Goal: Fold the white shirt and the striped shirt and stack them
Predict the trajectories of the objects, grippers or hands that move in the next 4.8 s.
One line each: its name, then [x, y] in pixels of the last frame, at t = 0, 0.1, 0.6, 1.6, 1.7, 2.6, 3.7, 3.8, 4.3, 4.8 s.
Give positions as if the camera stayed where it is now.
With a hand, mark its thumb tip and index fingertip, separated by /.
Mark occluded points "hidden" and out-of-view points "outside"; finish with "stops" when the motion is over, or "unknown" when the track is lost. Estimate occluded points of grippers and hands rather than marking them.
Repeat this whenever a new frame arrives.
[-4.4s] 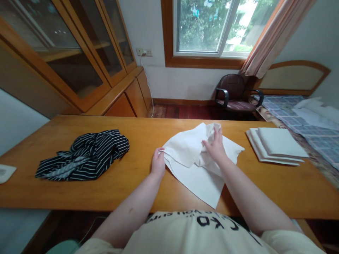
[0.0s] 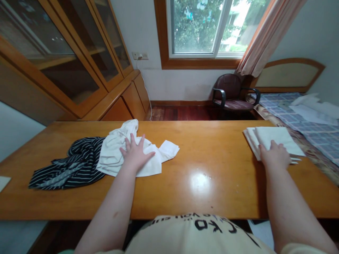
white shirt: [133, 150] [132, 149] [79, 119] [103, 157] stops
white shirt: [279, 140] [279, 139] [279, 140] [236, 130] [231, 133] [196, 150] [196, 160] [196, 158] [192, 159] [185, 164]
left hand: [150, 151]/[141, 136] [152, 150]/[147, 142] [109, 126]/[106, 127] [158, 155]/[156, 146] [170, 159]/[169, 150] [175, 160]/[178, 152] [168, 151]/[167, 146] [167, 153]/[167, 146] [173, 157]/[172, 153] [143, 149]/[141, 150]
right hand: [262, 144]/[273, 141] [261, 144]/[273, 142] [261, 143]/[273, 141] [263, 136]/[257, 133] unknown

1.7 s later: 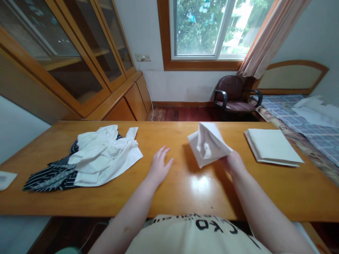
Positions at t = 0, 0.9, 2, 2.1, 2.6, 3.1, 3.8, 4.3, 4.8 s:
white shirt: [232, 134] [196, 151] [196, 160] [197, 159] [193, 159] [186, 165] [187, 161] [189, 147] [190, 147]
left hand: [171, 159]/[170, 150] [175, 160]/[179, 152] [169, 151]/[168, 147] [168, 153]/[168, 146] [174, 157]/[173, 153] [144, 149]/[143, 150] [145, 148]/[146, 147] stops

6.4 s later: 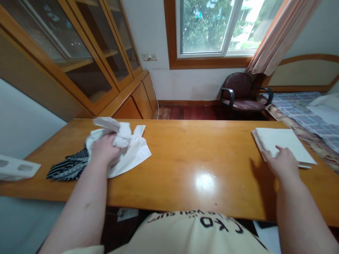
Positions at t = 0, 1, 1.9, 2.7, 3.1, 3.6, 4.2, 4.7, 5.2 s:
white shirt: [283, 145] [263, 137] [194, 157] [187, 151] [186, 153] [202, 167] [201, 166] [198, 164] [192, 167]
left hand: [121, 141]/[116, 136] [139, 154]/[140, 150] [188, 172]/[184, 155] [179, 159]/[178, 154] [178, 161]/[177, 162] [166, 154]/[168, 150] [180, 161]/[179, 156] [147, 153]/[146, 153] [150, 153]/[149, 153]
right hand: [264, 150]/[275, 147] [283, 152]/[277, 149] [205, 161]/[204, 165] [198, 171]/[201, 156] [194, 161]/[193, 163] [229, 146]/[229, 149] [194, 166]/[191, 164] [257, 145]/[259, 147] [210, 164]/[217, 159]

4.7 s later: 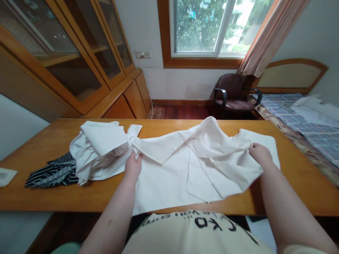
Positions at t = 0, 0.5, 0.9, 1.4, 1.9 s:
white shirt: [193, 164] [187, 167] [187, 164] [185, 173] [188, 165]
left hand: [141, 154]/[139, 154] [143, 154]/[142, 154] [149, 156]/[143, 146] [180, 164]/[187, 159] [99, 146]/[100, 141]
right hand: [249, 143]/[250, 145] [205, 164]/[212, 158] [217, 151]/[214, 151] [211, 164]/[210, 168] [276, 149]/[267, 145]

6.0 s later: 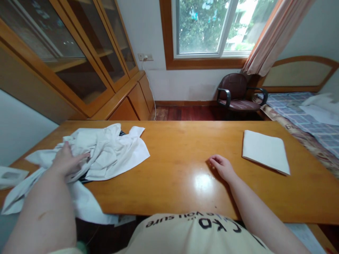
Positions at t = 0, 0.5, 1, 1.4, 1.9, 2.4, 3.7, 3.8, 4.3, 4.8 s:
white shirt: [71, 166] [64, 170] [68, 164] [71, 160] [73, 166] [73, 160] stops
white shirt: [265, 151] [265, 151] [265, 151] [269, 151] [251, 158] [210, 153] [186, 146] [186, 146] [192, 150] [204, 164]
right hand: [210, 160]/[209, 162] [209, 160]/[208, 162] [210, 160]/[209, 162] [234, 152]/[241, 147] [225, 157]/[235, 154] [208, 153]/[206, 152] [199, 164]/[198, 151] [197, 163]/[195, 154] [190, 160]/[191, 156] [223, 138]/[225, 141]

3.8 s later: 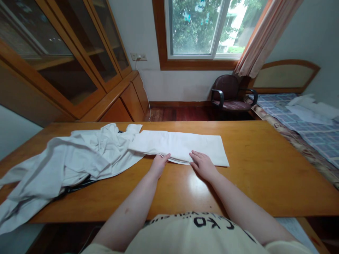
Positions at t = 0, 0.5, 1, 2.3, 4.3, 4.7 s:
white shirt: [180, 147] [185, 151] [197, 165] [203, 159] [187, 168] [180, 168]
left hand: [170, 153]/[170, 149] [176, 158]/[176, 156] [154, 148]/[155, 147] [157, 150]/[156, 145] [136, 160]/[135, 151] [183, 180]/[178, 156]
right hand: [191, 163]/[189, 154] [184, 161]/[185, 157] [217, 138]/[219, 141] unknown

